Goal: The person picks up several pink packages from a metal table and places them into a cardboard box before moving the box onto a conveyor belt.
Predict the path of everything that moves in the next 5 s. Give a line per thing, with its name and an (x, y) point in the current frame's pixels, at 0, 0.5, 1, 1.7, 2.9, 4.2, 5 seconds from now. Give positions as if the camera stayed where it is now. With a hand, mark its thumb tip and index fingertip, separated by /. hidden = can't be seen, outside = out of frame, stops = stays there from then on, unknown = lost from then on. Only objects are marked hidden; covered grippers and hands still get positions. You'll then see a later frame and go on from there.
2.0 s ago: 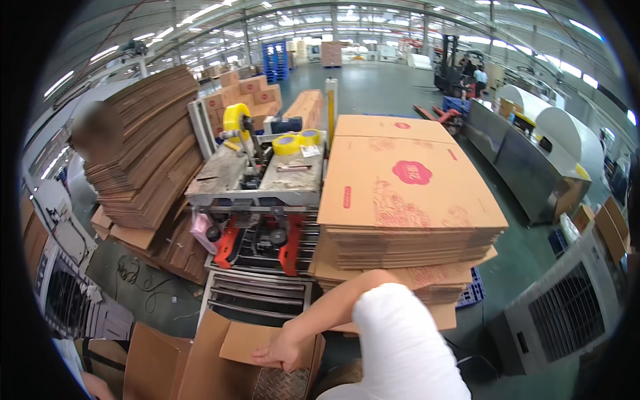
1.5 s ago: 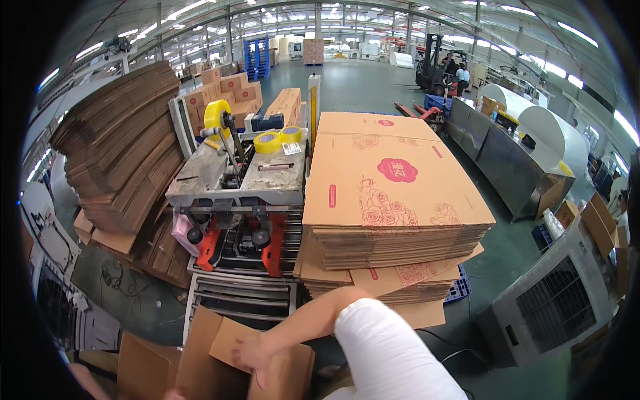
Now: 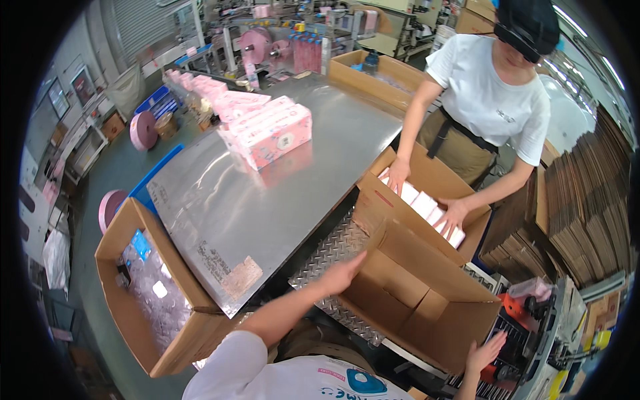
brown cardboard box with pink logo: (420, 297) (374, 276) (387, 267) (387, 267) (387, 267) (387, 267) (380, 282)
small clear plastic hook: hidden hidden hidden hidden hidden (307, 348) (413, 293)
small clear plastic hook: hidden hidden hidden hidden hidden (149, 284) (143, 233)
left hand: (352, 274)/(362, 254) (272, 286)/(278, 292) (253, 353)/(251, 349) (267, 332)/(259, 321) (265, 331)/(259, 326) (158, 284)/(155, 281) (142, 237)/(145, 236)
right hand: (475, 340)/(502, 330) (436, 308)/(432, 307) (367, 374)/(365, 372) (281, 292)/(282, 288) (276, 287)/(279, 286) (310, 345)/(306, 348) (413, 291)/(425, 279)

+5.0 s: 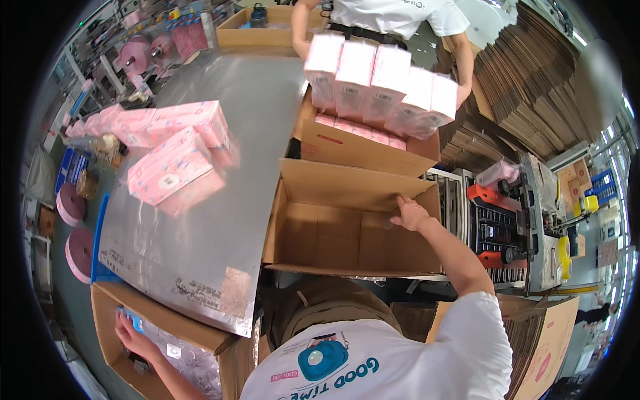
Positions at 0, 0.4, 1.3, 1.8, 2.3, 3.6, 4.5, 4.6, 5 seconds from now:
brown cardboard box with pink logo: (352, 220) (338, 236) (345, 228) stops
bunch of pink tissue packs: (175, 150) (175, 150) (218, 158) (173, 214) (170, 219) (350, 194) (348, 251) (347, 247) (336, 234)
small clear plastic hook: (122, 315) (366, 230) hidden hidden hidden hidden hidden hidden hidden
left hand: (124, 319)/(125, 315) (362, 237)/(358, 224) (158, 208)/(144, 173) (140, 236)/(120, 227) (162, 142)/(153, 131) (253, 229)/(261, 212) (333, 231)/(327, 210) (327, 239)/(320, 222) (298, 236)/(290, 225)
right hand: (393, 215)/(398, 200) (417, 224)/(424, 213) (247, 134)/(236, 101) (170, 183)/(177, 181) (192, 117)/(189, 90) (441, 224)/(434, 206) (357, 229)/(370, 222) (350, 231)/(358, 223) (525, 148)/(466, 47)

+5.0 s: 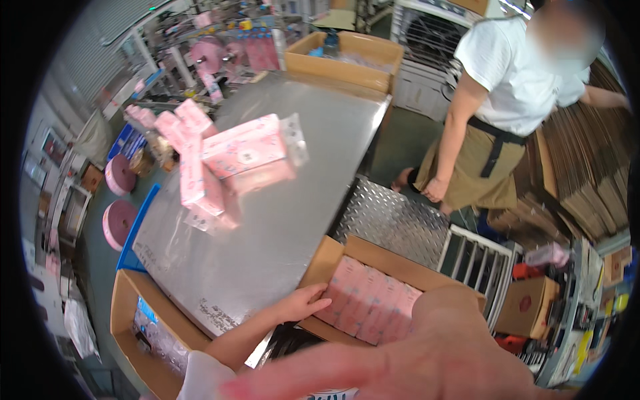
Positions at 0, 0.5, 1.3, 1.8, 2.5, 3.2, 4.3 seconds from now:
bunch of pink tissue packs: (220, 155) (220, 155) (194, 158) (184, 183) (168, 241) (221, 232) (403, 314)
left hand: (327, 304)/(323, 288) (254, 276)/(248, 258) (186, 171)/(167, 166) (187, 214)/(167, 200) (173, 275)/(145, 260) (186, 246)/(196, 241) (363, 301)/(373, 273)
right hand: outside (347, 289)/(222, 186) (244, 117)/(254, 92) (236, 174)/(237, 144) (206, 157)/(216, 127) (347, 222)/(349, 224) (410, 301)/(437, 292)

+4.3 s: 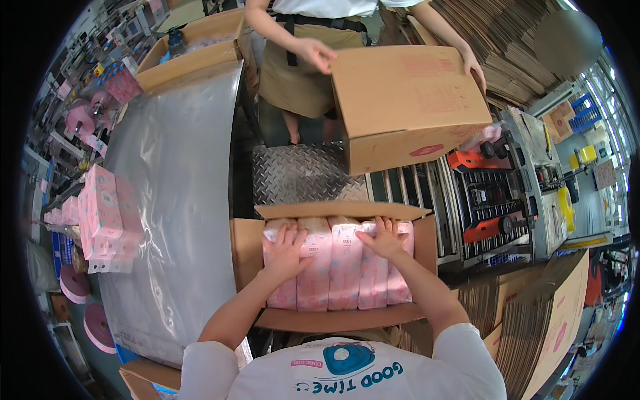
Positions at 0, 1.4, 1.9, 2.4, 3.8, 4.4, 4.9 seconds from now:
brown cardboard box with pink logo: (335, 268) (414, 260) (409, 255) (448, 200) (521, 213) (521, 213) hidden
brown cardboard box with pink logo: (562, 320) (562, 320) (562, 320) (562, 320) (563, 329) hidden (468, 271)
bunch of pink tissue packs: (338, 265) (492, 278) (492, 278) (492, 278) hidden hidden hidden
left hand: (309, 263)/(303, 231) (350, 285)/(347, 249) (334, 205)/(322, 197) (356, 222)/(334, 208) (293, 272)/(285, 269) (317, 266)/(315, 260) (319, 293)/(304, 285)
right hand: (356, 240)/(380, 217) (427, 309)/(419, 279) (433, 266)/(455, 265) (436, 202)/(452, 185) (545, 295)/(557, 287) unknown

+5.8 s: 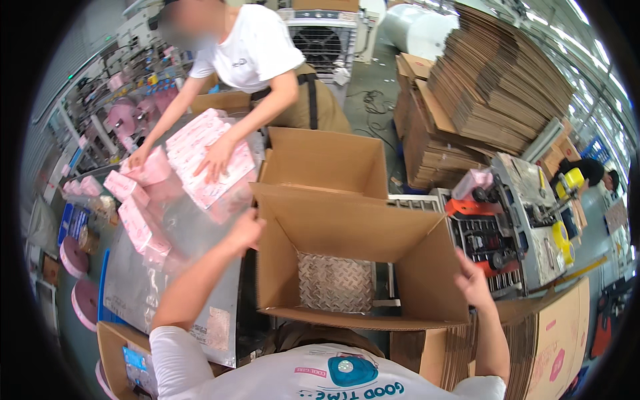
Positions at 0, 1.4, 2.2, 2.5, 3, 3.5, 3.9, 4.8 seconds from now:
brown cardboard box with pink logo: (358, 262) (336, 256) (350, 272) (351, 265) (343, 262) (315, 275) (321, 276) (321, 276)
left hand: (270, 225)/(268, 221) (288, 252)/(278, 234) (281, 284)/(267, 272) (269, 279)/(269, 279) (264, 293)/(270, 295) (228, 330)/(223, 334) (209, 352)/(225, 344) (154, 340)/(158, 346)
right hand: (457, 279)/(460, 250) (445, 252)/(433, 252) (391, 276)/(403, 246) (435, 269)/(439, 264) (427, 235)/(423, 233) (395, 241)/(396, 238) (394, 252)/(394, 254) (414, 253)/(424, 255)

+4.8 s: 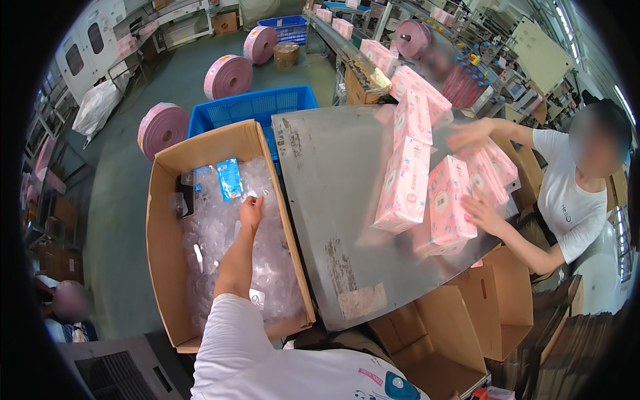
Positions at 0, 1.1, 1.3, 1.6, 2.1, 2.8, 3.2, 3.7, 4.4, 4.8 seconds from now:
bunch of pink tissue packs: hidden (396, 181) (396, 181) (396, 181) (396, 181) (416, 176) (386, 212) (387, 226) (384, 224) (371, 225)
clear plastic adhesive hooks: (251, 198) (420, 297) (428, 306) (448, 318) (429, 353) hidden hidden hidden hidden hidden
left hand: (265, 198)/(258, 203) (425, 290)/(419, 295) (431, 299)/(425, 304) (363, 251)/(362, 250) (183, 268)/(178, 267) (408, 218)/(410, 187) (392, 213)/(387, 187) (409, 126)/(427, 103) (412, 247)/(433, 230) (358, 256)/(364, 212)
right hand: (455, 391)/(452, 396) (452, 306)/(445, 304) (448, 297)/(443, 294) (455, 317)/(451, 318) (431, 354)/(429, 356) (440, 216)/(447, 201) (411, 234)/(426, 203) (451, 189)/(468, 166) (436, 235)/(455, 207) (426, 137)/(442, 120)

